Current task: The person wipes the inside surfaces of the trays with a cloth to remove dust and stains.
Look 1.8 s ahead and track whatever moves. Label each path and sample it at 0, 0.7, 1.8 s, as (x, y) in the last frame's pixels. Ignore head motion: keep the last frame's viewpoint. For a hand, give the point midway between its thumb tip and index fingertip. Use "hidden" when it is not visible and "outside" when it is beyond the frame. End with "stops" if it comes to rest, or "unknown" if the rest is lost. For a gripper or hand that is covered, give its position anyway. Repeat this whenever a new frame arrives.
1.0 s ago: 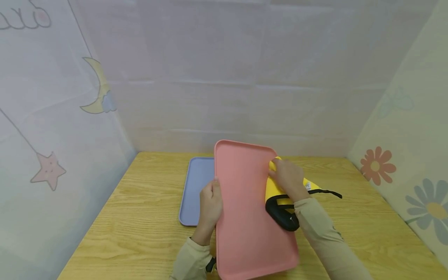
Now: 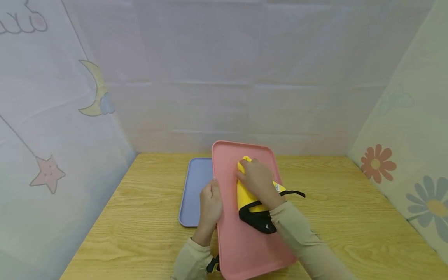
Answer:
yellow cloth with black trim: (257, 195) (243, 198) (262, 195)
right hand: (244, 169) (223, 174) (245, 174)

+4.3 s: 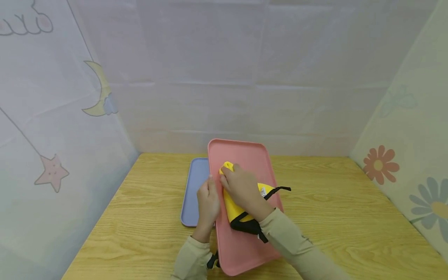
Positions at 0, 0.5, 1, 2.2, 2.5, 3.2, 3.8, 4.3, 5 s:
yellow cloth with black trim: (245, 201) (242, 203) (247, 204) (283, 204) (281, 204) (267, 205) (249, 207) (242, 211) (243, 209)
right hand: (226, 176) (220, 180) (227, 181) (270, 182) (268, 181) (254, 180) (231, 180) (222, 187) (220, 189)

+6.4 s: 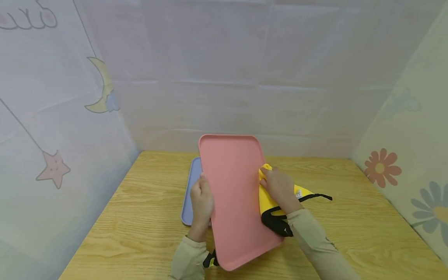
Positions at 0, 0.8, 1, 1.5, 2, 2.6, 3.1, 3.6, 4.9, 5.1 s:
yellow cloth with black trim: (279, 201) (263, 208) (255, 209) (241, 217) (242, 218) (251, 218) (268, 214) (279, 212) (261, 213) (254, 215)
right hand: (266, 176) (249, 183) (240, 184) (220, 193) (219, 196) (229, 197) (247, 191) (262, 187) (245, 189) (235, 192)

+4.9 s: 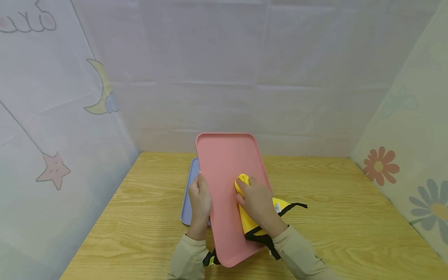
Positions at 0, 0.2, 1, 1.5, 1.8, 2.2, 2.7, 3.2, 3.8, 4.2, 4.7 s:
yellow cloth with black trim: (259, 212) (251, 214) (239, 224) (245, 222) (261, 216) (279, 214) (279, 216) (256, 223) (236, 233) (238, 236) (254, 233)
right hand: (242, 188) (232, 192) (216, 203) (226, 199) (246, 191) (264, 188) (265, 192) (239, 200) (214, 214) (213, 217) (231, 213)

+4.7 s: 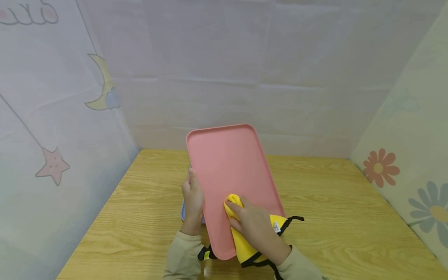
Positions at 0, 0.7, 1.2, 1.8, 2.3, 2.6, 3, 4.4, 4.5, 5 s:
yellow cloth with black trim: (254, 233) (281, 226) (283, 226) (258, 228) (238, 235) (234, 239) (235, 244) (285, 233) (284, 233) (270, 238)
right hand: (231, 212) (265, 198) (268, 199) (243, 205) (216, 214) (210, 217) (212, 223) (271, 206) (270, 207) (255, 214)

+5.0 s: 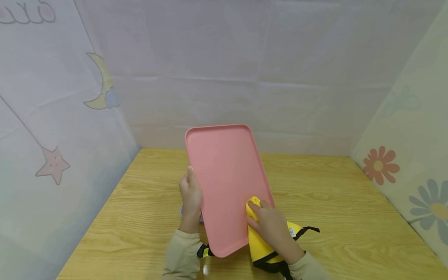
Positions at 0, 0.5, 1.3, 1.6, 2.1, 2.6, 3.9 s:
yellow cloth with black trim: (270, 236) (250, 244) (243, 251) (245, 257) (248, 260) (260, 254) (295, 243)
right hand: (254, 212) (229, 223) (217, 238) (222, 251) (225, 258) (235, 247) (274, 220)

